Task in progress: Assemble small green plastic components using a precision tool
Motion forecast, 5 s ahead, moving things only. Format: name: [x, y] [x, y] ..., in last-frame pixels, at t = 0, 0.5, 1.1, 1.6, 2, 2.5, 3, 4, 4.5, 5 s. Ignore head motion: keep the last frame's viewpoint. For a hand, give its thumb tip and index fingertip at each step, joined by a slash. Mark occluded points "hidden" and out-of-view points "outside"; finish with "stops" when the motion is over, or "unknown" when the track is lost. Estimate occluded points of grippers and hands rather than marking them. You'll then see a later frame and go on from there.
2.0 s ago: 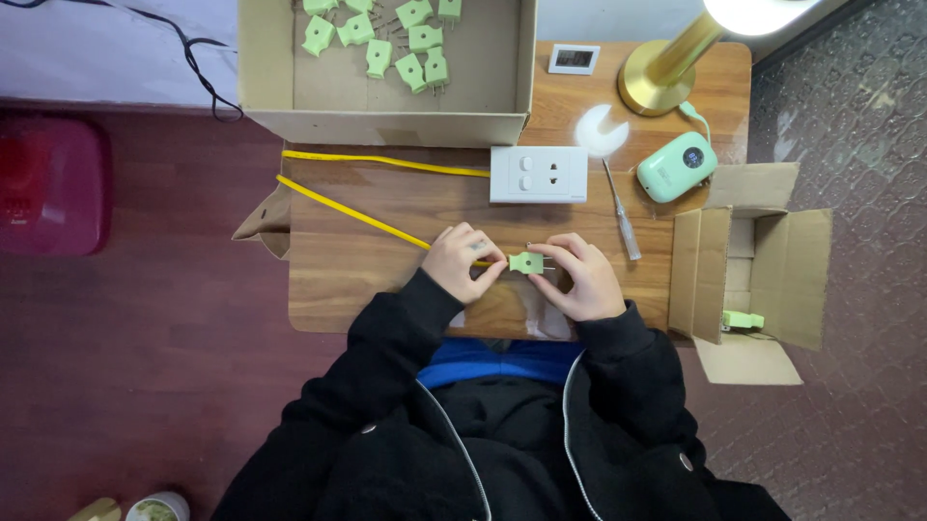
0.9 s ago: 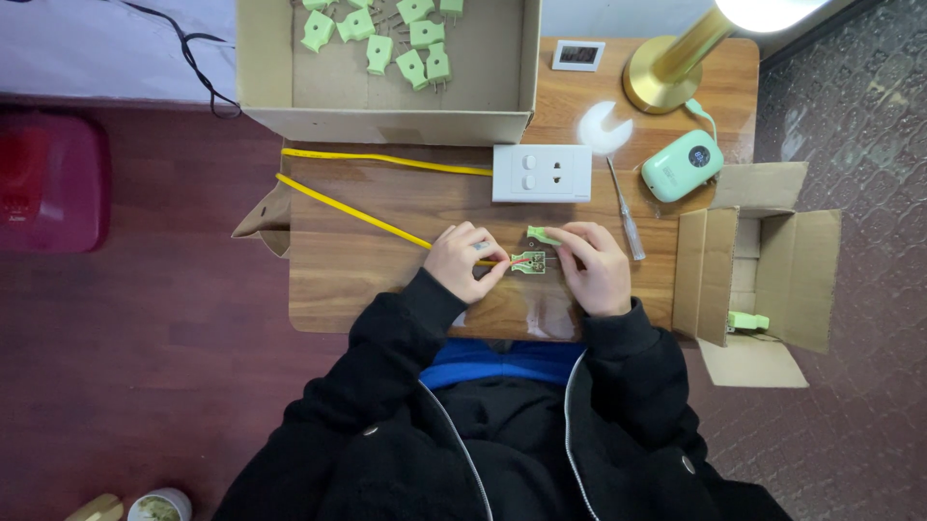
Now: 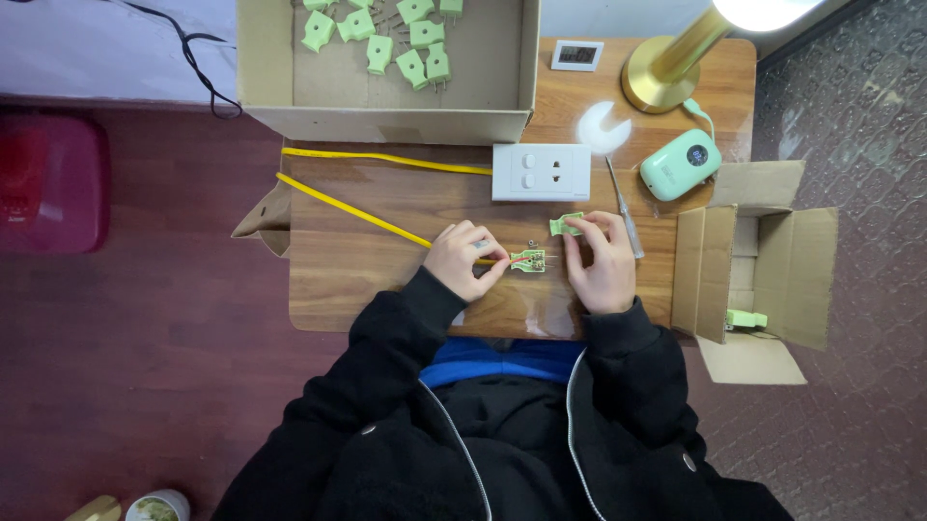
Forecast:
yellow cable: [362, 214] [362, 216] [362, 216] [363, 216] [363, 215] [362, 216] [362, 216] [365, 214] [384, 207] [384, 208]
metal plug prong: [549, 256] [549, 256] [547, 255] [560, 240] stops
metal plug prong: [549, 266] [549, 266] [549, 266] [549, 266] [547, 267] [547, 265] [556, 248] hidden hidden hidden
left hand: [507, 263]/[499, 262] [507, 263]/[499, 263] [507, 264]/[500, 262] [507, 264]/[500, 263] [508, 264]/[499, 262] [508, 263]/[499, 262] [506, 263]/[499, 263] [498, 253]/[505, 244] [527, 219]/[534, 213] [510, 226]/[519, 216]
right hand: [571, 235]/[569, 222] [560, 252]/[557, 243] [550, 254]/[548, 254] [571, 245]/[566, 243] [550, 266]/[553, 261] [548, 268]/[553, 266] [567, 252]/[566, 252] [540, 273]/[542, 251] stops

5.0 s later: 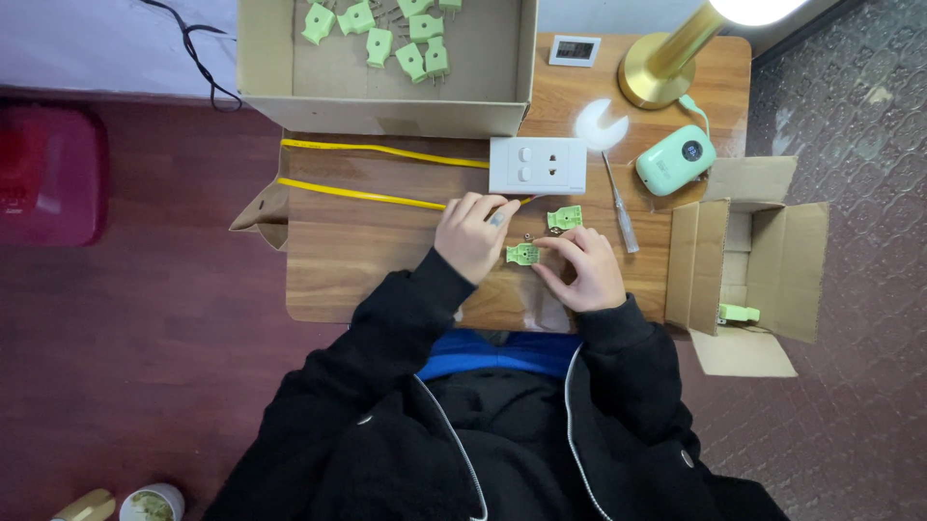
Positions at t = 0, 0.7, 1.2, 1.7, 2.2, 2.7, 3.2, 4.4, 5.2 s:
green plug cover half: [565, 219] [565, 219] [565, 219] [565, 219] [565, 219] [565, 219] [565, 219] [569, 219] [524, 250]
metal plug prong: [555, 232] [555, 232] [555, 232] [555, 232] [554, 233] [541, 247] [542, 246] [542, 246] hidden
metal plug prong: hidden [551, 241] [540, 256] [541, 258] [541, 258] [541, 258] [541, 258] [541, 258] hidden
left hand: [507, 219]/[516, 208] [522, 266]/[518, 242] [520, 266]/[518, 242] [519, 266]/[517, 242] [521, 264]/[518, 242] [521, 265]/[519, 242] [521, 265]/[519, 242] [523, 263]/[520, 240] [517, 268]/[524, 226]
right hand: [535, 266]/[537, 244] [562, 246]/[563, 244] [543, 257]/[546, 256] [567, 240]/[566, 237] [567, 237]/[568, 239] [550, 244]/[550, 244] [546, 247]/[544, 237] [569, 231]/[583, 208] [530, 263]/[531, 236]

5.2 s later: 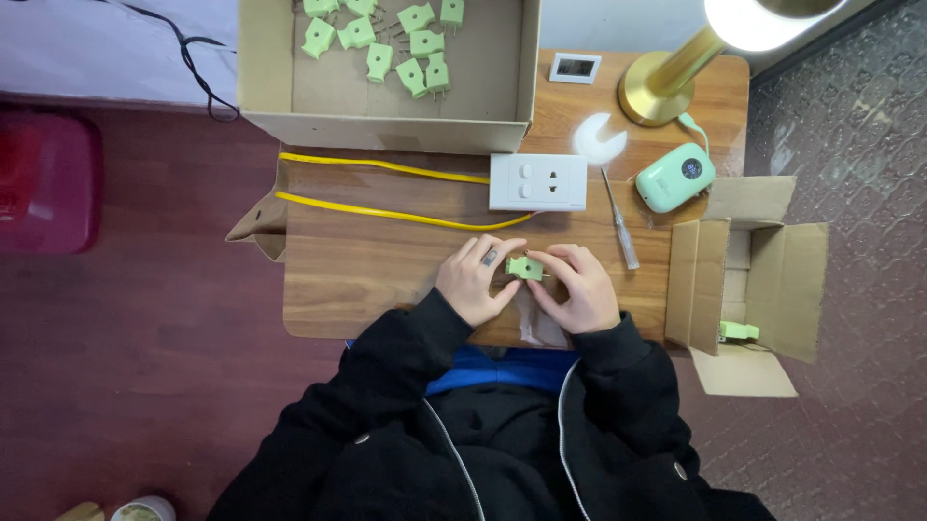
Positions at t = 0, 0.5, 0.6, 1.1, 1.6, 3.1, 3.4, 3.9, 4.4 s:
left hand: [517, 286]/[524, 245] [518, 286]/[524, 249] [520, 286]/[523, 252] [518, 279]/[521, 272] [520, 283]/[518, 281] [507, 252]/[500, 252] [509, 252]/[501, 250] [524, 278]/[520, 268] [520, 284]/[519, 271]
right hand: [530, 281]/[531, 255] [528, 281]/[528, 257] [529, 280]/[528, 257] [536, 285]/[536, 269] [532, 292]/[534, 275] [534, 282]/[537, 260] stops

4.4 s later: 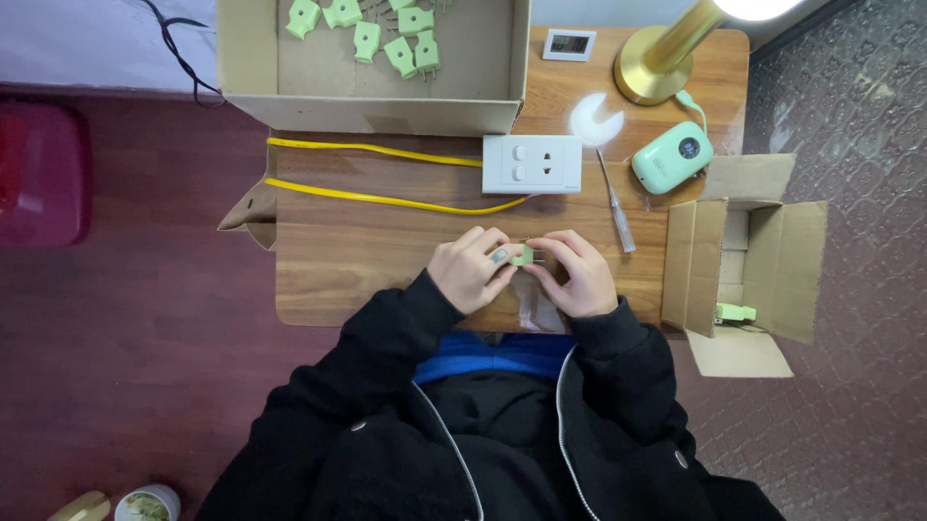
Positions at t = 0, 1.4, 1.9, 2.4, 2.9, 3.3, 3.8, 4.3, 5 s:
green plug cover half: [523, 256] [508, 210] [510, 211] stops
green plug base half: [523, 255] [508, 212] [510, 213] stops
clear-handled screwdriver: [616, 203] [616, 203] [616, 203] [616, 203] [616, 203] [616, 203] [624, 208] [567, 261] [563, 260]
left hand: [514, 269]/[513, 255] [498, 220]/[504, 208] [504, 223]/[506, 210] [512, 230]/[513, 216] [511, 233]/[514, 219] [505, 227]/[512, 213] stops
right hand: [526, 264]/[530, 244] [539, 241]/[538, 239] [534, 243]/[538, 241] [530, 229]/[535, 229] [523, 225]/[536, 226] [586, 221]/[603, 215] [621, 223]/[637, 231] [578, 277]/[579, 266] [572, 270]/[569, 261]

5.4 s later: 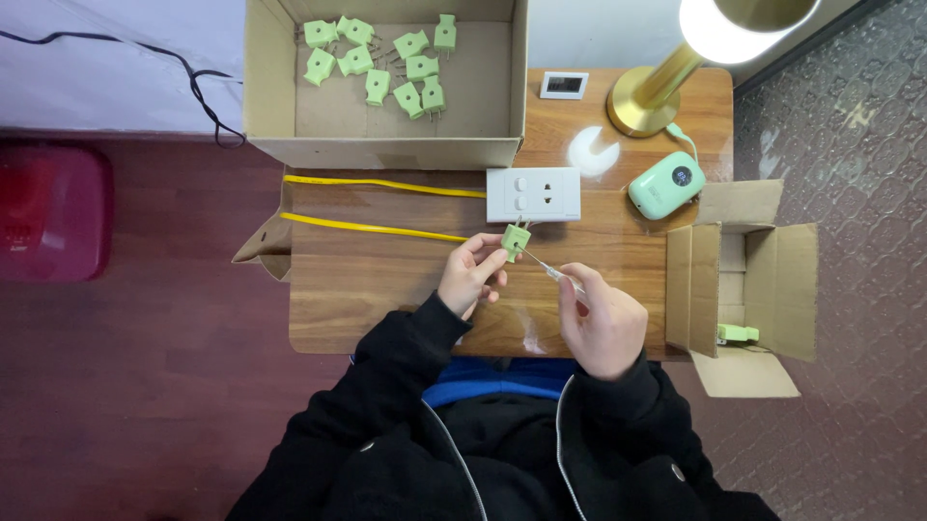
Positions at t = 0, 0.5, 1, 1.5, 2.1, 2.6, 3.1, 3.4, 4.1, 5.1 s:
right hand: [568, 281]/[562, 271] [572, 282]/[567, 269] [568, 291]/[563, 267] [575, 287]/[562, 260] [572, 285]/[566, 259] [573, 282]/[565, 272] [566, 290]/[569, 276] [571, 281]/[575, 284] stops

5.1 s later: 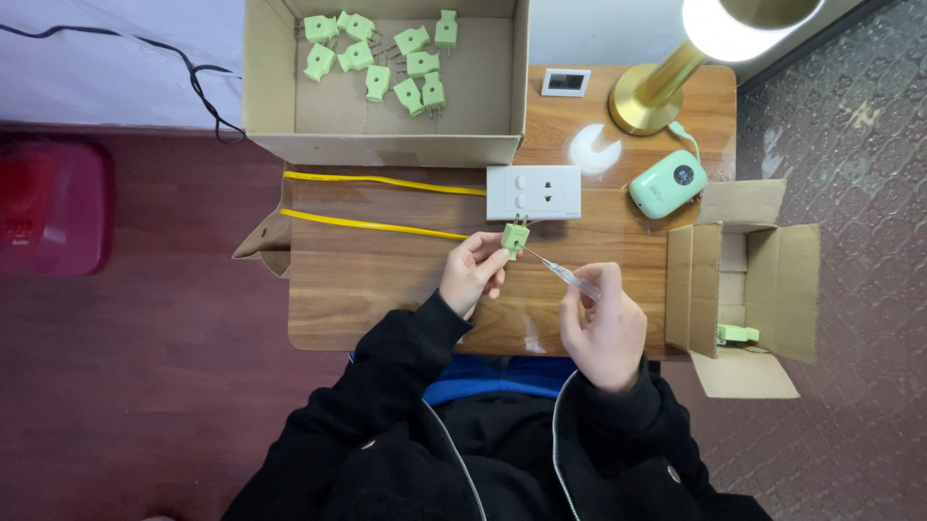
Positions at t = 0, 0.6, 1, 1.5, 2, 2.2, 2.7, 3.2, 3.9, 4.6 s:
green plug cover half: [514, 240] [513, 240] [514, 242] [512, 237] [511, 237] [514, 237] [500, 234] [564, 198] hidden hidden
green plug base half: [514, 242] [513, 242] [514, 243] [511, 239] [511, 238] [514, 238] [500, 235] [564, 199] hidden hidden
clear-handled screwdriver: [559, 271] [555, 271] [556, 280] [572, 281] [629, 245] [612, 242] [480, 146] stops
left hand: [509, 250]/[510, 238] [510, 251]/[511, 237] [510, 252]/[510, 239] [506, 249]/[508, 238] [506, 248]/[508, 236] [506, 247]/[508, 236] [500, 245]/[499, 223] [558, 206]/[569, 171] [616, 171]/[608, 170] [623, 168]/[620, 170]
right hand: [573, 290]/[580, 278] [566, 282]/[574, 287] [564, 279]/[577, 298] [578, 278]/[582, 281] [629, 257]/[641, 257] [609, 260]/[623, 258] [607, 238]/[615, 226] [536, 191]/[542, 169] [579, 184]/[583, 167] [556, 159]/[555, 145]

